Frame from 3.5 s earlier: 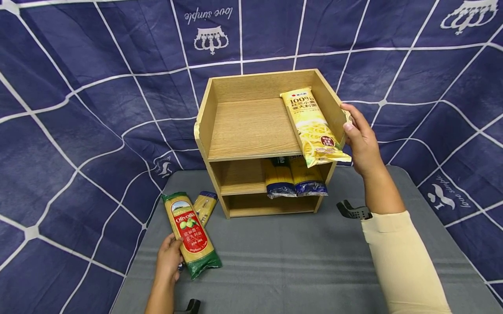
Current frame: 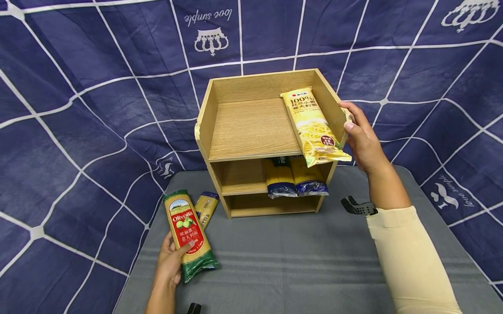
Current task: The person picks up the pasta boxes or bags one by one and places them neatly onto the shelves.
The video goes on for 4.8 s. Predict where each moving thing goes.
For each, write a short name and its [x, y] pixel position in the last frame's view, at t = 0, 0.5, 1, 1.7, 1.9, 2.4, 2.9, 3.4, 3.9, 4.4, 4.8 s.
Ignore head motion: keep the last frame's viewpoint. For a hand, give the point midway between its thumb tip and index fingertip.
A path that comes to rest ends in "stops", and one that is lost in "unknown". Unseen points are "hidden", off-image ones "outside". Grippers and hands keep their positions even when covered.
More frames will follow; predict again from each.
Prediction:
green and red Olivoila spaghetti bag: [189, 234] [185, 229] [183, 223] [180, 206] [180, 202] [180, 192] [178, 183] [177, 174] [174, 166] [172, 160] [174, 156]
left hand: [178, 239] [174, 232] [174, 226] [171, 210] [171, 206] [170, 196] [168, 187] [169, 181] [168, 176] [169, 175] [171, 173]

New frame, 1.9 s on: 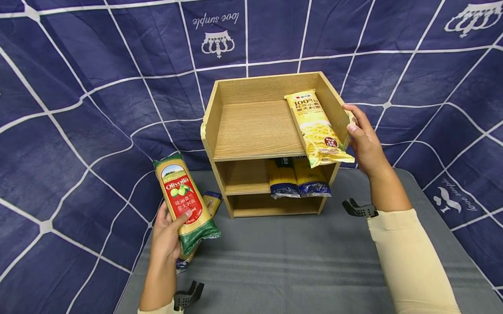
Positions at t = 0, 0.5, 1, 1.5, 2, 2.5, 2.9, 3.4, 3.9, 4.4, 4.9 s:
green and red Olivoila spaghetti bag: [184, 201] [185, 191] [183, 181] [183, 173] [180, 165] [178, 159] [180, 155] [187, 153] [198, 153] [215, 160] [229, 163]
left hand: [175, 205] [175, 194] [173, 185] [174, 179] [173, 175] [175, 173] [177, 172] [182, 174] [194, 175] [208, 177] [219, 178]

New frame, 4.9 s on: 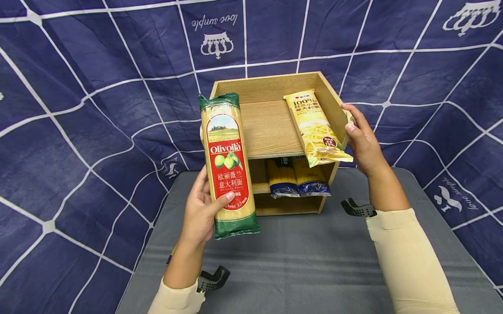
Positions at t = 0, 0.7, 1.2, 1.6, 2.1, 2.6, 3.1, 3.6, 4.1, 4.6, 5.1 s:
green and red Olivoila spaghetti bag: [228, 163] [242, 167] [251, 167] [257, 166] [262, 162] [269, 156] [276, 153] [283, 150] [282, 149] [283, 149] [282, 143]
left hand: [218, 178] [232, 175] [240, 172] [246, 169] [247, 163] [254, 154] [261, 149] [267, 146] [264, 161] [273, 177] [275, 169]

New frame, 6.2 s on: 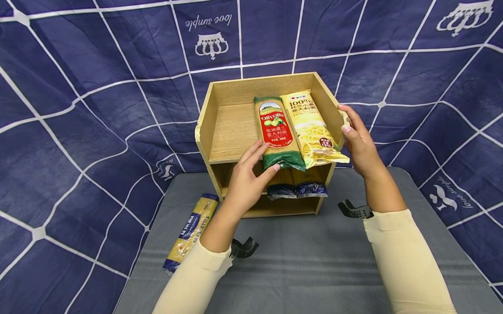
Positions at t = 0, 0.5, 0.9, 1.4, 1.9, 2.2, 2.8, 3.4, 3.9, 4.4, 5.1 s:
left hand: [272, 154] [272, 152] [273, 154] [272, 155] [260, 161] [255, 163] [249, 177] [228, 191] [209, 204] [195, 210] [179, 226]

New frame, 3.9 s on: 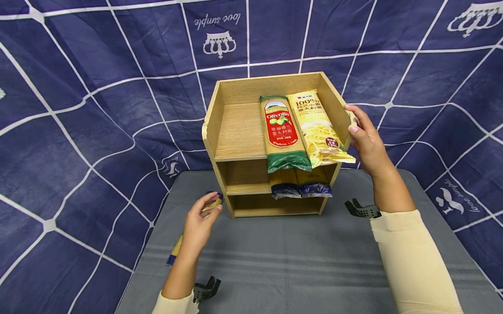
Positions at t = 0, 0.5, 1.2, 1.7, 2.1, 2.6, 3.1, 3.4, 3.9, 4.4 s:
blue and yellow La Sicilia spaghetti bag: [196, 229] [196, 229] [196, 229] [196, 229] [197, 229] [198, 229] [198, 229] [199, 229] [201, 230] [204, 237]
left hand: [214, 201] [199, 207] [184, 222] [176, 237] [179, 243] [181, 243] [185, 246] [185, 247] [187, 247] [197, 253]

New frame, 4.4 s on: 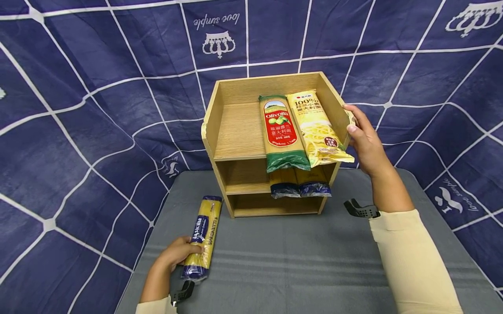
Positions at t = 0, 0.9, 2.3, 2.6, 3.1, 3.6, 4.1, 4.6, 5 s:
blue and yellow La Sicilia spaghetti bag: [204, 236] [207, 235] [205, 226] [211, 227] [226, 229] [236, 227] [241, 221] [246, 212] [247, 204]
left hand: [197, 253] [203, 250] [204, 248] [207, 250] [219, 250] [230, 246] [236, 237] [243, 226] [245, 218]

